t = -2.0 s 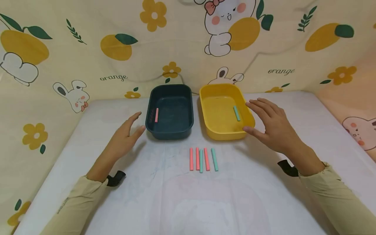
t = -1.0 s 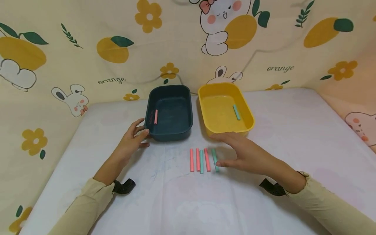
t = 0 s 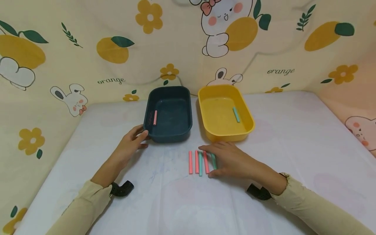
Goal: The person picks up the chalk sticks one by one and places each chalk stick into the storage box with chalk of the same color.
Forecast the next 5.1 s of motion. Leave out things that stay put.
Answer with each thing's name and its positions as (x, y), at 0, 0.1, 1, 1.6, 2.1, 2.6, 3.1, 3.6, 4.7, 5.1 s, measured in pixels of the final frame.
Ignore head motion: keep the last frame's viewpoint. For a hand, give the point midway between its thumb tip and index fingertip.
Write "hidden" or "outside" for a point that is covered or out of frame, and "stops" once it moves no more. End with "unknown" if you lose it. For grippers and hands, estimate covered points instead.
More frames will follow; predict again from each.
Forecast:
pink chalk stick: (206, 163) (206, 162) (205, 160) (202, 152) (193, 145) (188, 139) (186, 133) (182, 128) (171, 119) (169, 120)
right hand: (207, 163) (207, 163) (206, 160) (203, 152) (195, 145) (190, 139) (187, 133) (184, 127) (173, 119) (170, 118)

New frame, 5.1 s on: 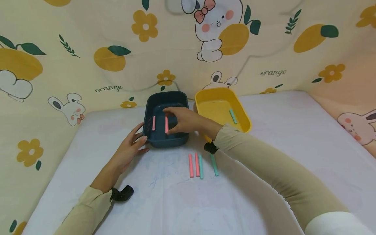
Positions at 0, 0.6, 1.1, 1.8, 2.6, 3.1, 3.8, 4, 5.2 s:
pink chalk stick: (167, 124) (162, 123) (159, 123) stops
right hand: (168, 122) (164, 120) (161, 120) (159, 120) (159, 119) (168, 124) (177, 129) (182, 134) (200, 165)

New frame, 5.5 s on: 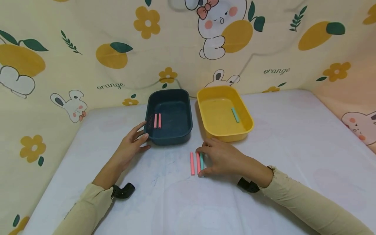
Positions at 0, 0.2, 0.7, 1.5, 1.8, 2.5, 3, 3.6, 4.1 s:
pink chalk stick: (199, 163) (198, 163) (198, 162) (195, 160) (193, 158) (188, 148) (185, 141) (180, 135) (174, 127)
right hand: (202, 165) (202, 164) (200, 164) (198, 161) (196, 159) (191, 149) (189, 143) (182, 136) (178, 127)

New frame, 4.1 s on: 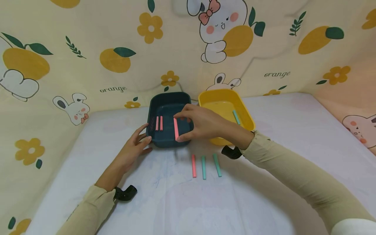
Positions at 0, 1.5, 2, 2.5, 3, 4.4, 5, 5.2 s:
pink chalk stick: (176, 129) (170, 122) (167, 123) stops
right hand: (179, 130) (173, 123) (170, 123) (169, 123) (169, 123) (166, 122) (173, 132) (181, 135)

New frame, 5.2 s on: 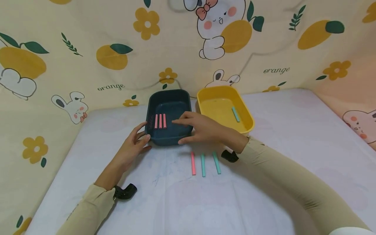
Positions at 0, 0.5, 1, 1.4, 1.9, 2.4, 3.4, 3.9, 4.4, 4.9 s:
pink chalk stick: (193, 163) (193, 163) (193, 163) (193, 163) (194, 163) (191, 161) (189, 145) (191, 141) (186, 140) (182, 142)
right hand: (179, 133) (192, 147) (193, 160) (195, 164) (196, 165) (194, 162) (193, 146) (194, 142) (189, 140) (186, 143)

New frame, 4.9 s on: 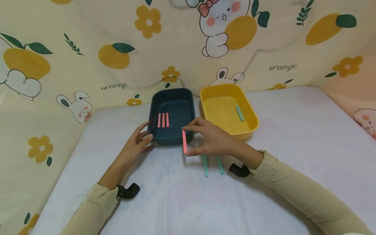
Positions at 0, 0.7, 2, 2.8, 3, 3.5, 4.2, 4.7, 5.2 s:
pink chalk stick: (184, 142) (180, 135) (174, 121) (170, 119) stops
right hand: (188, 142) (183, 136) (177, 121) (174, 118) stops

